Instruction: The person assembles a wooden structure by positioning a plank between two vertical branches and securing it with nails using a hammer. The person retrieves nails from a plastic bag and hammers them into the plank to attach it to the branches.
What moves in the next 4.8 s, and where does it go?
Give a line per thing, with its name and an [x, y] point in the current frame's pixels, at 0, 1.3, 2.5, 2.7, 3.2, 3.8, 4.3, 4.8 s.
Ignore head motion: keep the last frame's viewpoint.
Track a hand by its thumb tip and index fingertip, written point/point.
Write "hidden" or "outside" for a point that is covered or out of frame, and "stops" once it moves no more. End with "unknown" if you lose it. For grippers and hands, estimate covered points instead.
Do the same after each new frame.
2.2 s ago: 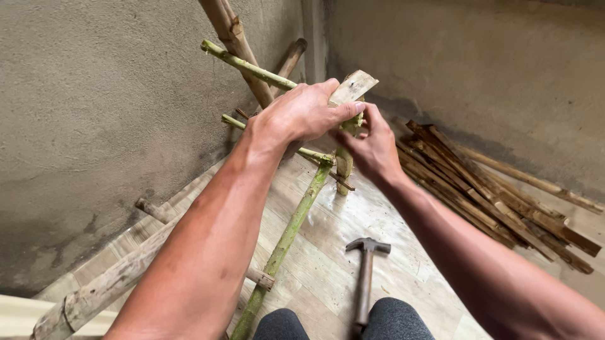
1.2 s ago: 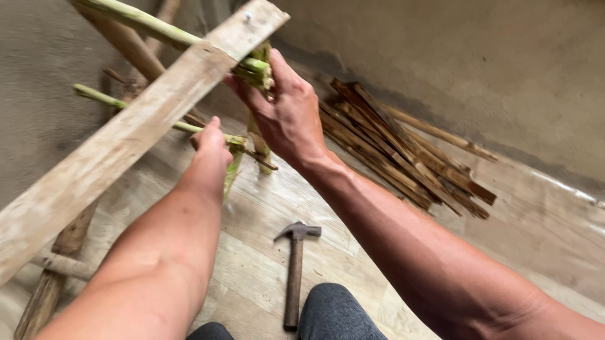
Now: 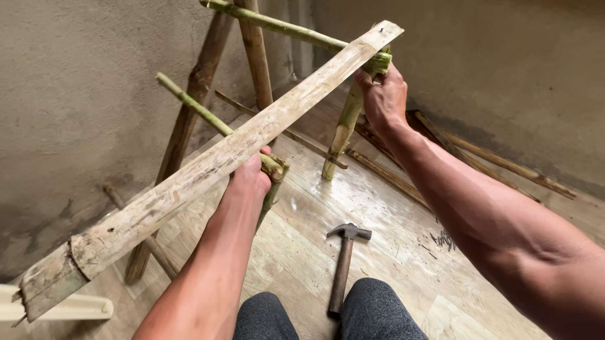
pale split bamboo plank: [236, 149] [242, 96] [253, 97] [252, 97] [252, 86] [242, 93] [240, 91] [242, 81]
green branch and bamboo side frame: [269, 196] [213, 228] [200, 243] [198, 244] [197, 242] [185, 259] [194, 270] [194, 259]
green branch and bamboo side frame: [348, 121] [355, 131] [350, 133] [348, 134] [345, 202] stops
left hand: [253, 137]/[256, 137] [106, 112]/[129, 124] [66, 158]/[108, 125] [64, 160]/[105, 127] [60, 143]/[104, 117] [53, 157]/[77, 107] [77, 162]/[89, 114] [100, 145]/[99, 107]
right hand: [358, 68]/[365, 64] [368, 58]/[377, 58] [361, 63]/[372, 66] [361, 65]/[376, 64] [299, 56]/[294, 72] [259, 72]/[253, 81] [260, 65]/[254, 72] [267, 54]/[261, 66]

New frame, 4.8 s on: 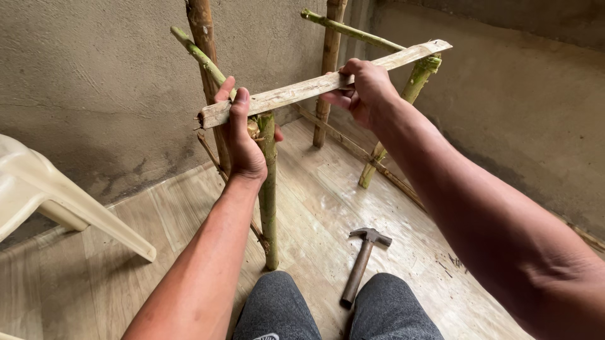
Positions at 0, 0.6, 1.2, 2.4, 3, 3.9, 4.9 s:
green branch and bamboo side frame: [406, 99] [406, 99] [396, 123] [399, 131] [400, 132] [400, 130] [412, 123]
left hand: [242, 96]/[235, 79] [233, 103]/[246, 94] [240, 110]/[254, 104] [237, 105]/[251, 100] [238, 99]/[252, 99] [224, 95]/[241, 102] [226, 93]/[242, 99]
right hand: [348, 68]/[340, 77] [416, 92]/[409, 105] [410, 106]/[426, 109] [406, 110]/[423, 110] [405, 106]/[422, 107] [402, 111]/[419, 108] [378, 91]/[369, 104]

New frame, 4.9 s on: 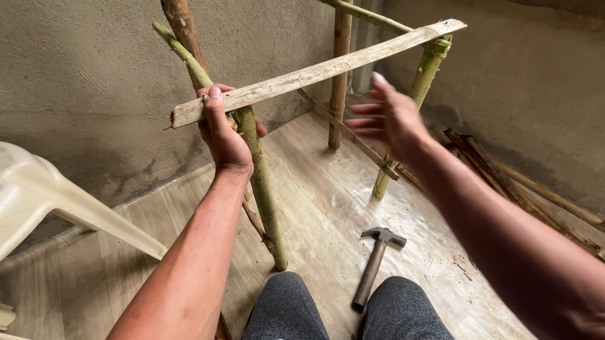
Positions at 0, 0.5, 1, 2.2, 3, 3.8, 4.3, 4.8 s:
pale split bamboo plank: [321, 72] [324, 70] [324, 75] [303, 91] [292, 100] [300, 90] [323, 77] [322, 70]
green branch and bamboo side frame: [263, 192] [267, 192] [267, 192] [254, 179] [250, 187] [257, 181] [269, 198] [269, 194]
left hand: [213, 90]/[231, 95] [222, 91]/[235, 89] [227, 94]/[232, 82] [228, 116]/[245, 122] [232, 120]/[247, 121] [220, 115]/[238, 116] [225, 104]/[213, 115] [221, 103]/[200, 103]
right hand: [380, 79]/[371, 94] [304, 66]/[294, 85] [357, 108]/[336, 127] [456, 283]/[457, 276] [456, 285]/[457, 282] [392, 246]/[389, 242] [312, 157]/[304, 144] [228, 80]/[225, 75]

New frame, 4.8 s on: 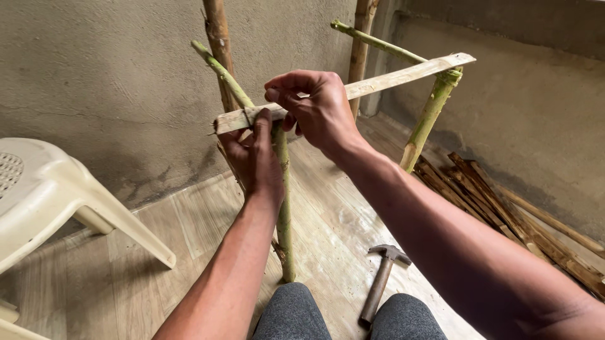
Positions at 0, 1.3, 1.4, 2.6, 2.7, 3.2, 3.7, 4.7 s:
pale split bamboo plank: [352, 91] [353, 88] [352, 91] [358, 98] [357, 99] [342, 94] [353, 86] [372, 68]
claw hammer: [381, 279] [381, 279] [381, 279] [381, 279] [381, 279] [390, 276] [393, 257] [352, 67]
left hand: [264, 113]/[240, 113] [252, 103]/[244, 94] [272, 105]/[266, 102] [281, 111]/[276, 111] [282, 112]/[277, 112] [274, 112]/[269, 113] [278, 107]/[272, 107] [272, 108]/[267, 109]
right hand: [274, 94]/[270, 90] [275, 94]/[269, 90] [275, 94]/[267, 92] [378, 233]/[374, 237] [377, 261]/[370, 256] [367, 285]/[380, 287] [385, 251]/[394, 257] [330, 65]/[324, 85]

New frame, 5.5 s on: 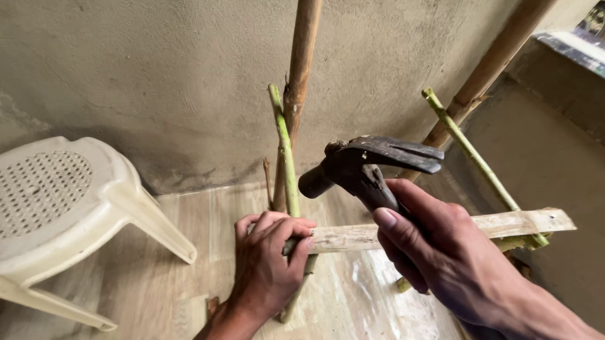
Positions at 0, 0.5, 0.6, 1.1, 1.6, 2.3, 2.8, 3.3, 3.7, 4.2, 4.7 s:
pale split bamboo plank: [421, 231] [417, 233] [426, 232] [428, 229] [427, 230] [417, 232] [404, 239] [438, 231] [430, 234] stops
claw hammer: [388, 203] [377, 206] [368, 228] [371, 228] [373, 227] [387, 214] [412, 206] [396, 225] [381, 226] [372, 231] [367, 228]
left hand: [311, 240]/[306, 241] [311, 241]/[308, 239] [314, 239]/[314, 233] [314, 239]/[312, 237] [314, 244]/[312, 238] [312, 243]/[308, 242] [303, 253]/[310, 248] [305, 254]/[308, 247] [305, 270]/[309, 247] [292, 197]/[295, 207] [313, 216]/[282, 188]
right hand: [380, 221]/[376, 229] [381, 212]/[373, 217] [373, 216]/[364, 215] [367, 240]/[375, 252] [377, 239]/[380, 232] [391, 232]/[395, 218] [412, 214]/[402, 220] [375, 225]/[372, 216] [349, 227]/[361, 218] [349, 232]/[363, 228] [340, 236]/[354, 221]

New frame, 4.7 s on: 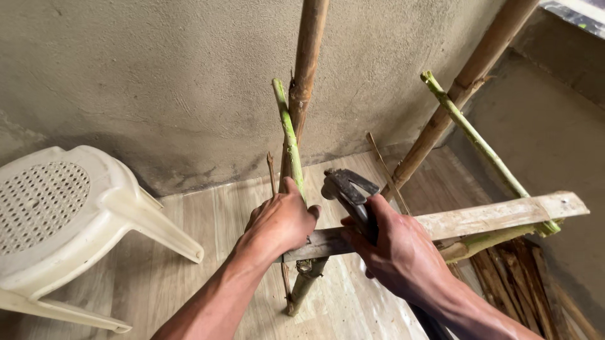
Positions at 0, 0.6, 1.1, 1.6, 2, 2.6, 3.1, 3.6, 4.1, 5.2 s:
pale split bamboo plank: [430, 226] [427, 225] [426, 221] [427, 218] [428, 217] [428, 215] [451, 212] stops
green branch and bamboo side frame: [304, 281] [305, 279] [306, 276] [313, 275] [316, 275] [312, 274] [301, 279] [303, 281] [302, 279] [296, 289]
claw hammer: [367, 225] [341, 226] [343, 223] [368, 220] [363, 222] [366, 222] [381, 212] [388, 200] [407, 182] [366, 217]
left hand: [312, 210]/[277, 182] [309, 210]/[302, 201] [315, 200]/[298, 192] [319, 194]/[307, 213] [315, 194]/[304, 218] [306, 189]/[289, 207] [300, 190]/[287, 207] [304, 197]/[291, 212] [308, 191]/[288, 213] [306, 194]/[291, 196]
right hand: [339, 231]/[354, 213] [315, 240]/[334, 201] [315, 238]/[326, 196] [337, 229]/[345, 193] [332, 241]/[342, 206] [334, 238]/[341, 208] [358, 219]/[369, 221] [362, 204]/[374, 216] [395, 190]/[392, 199] [366, 193]/[361, 183]

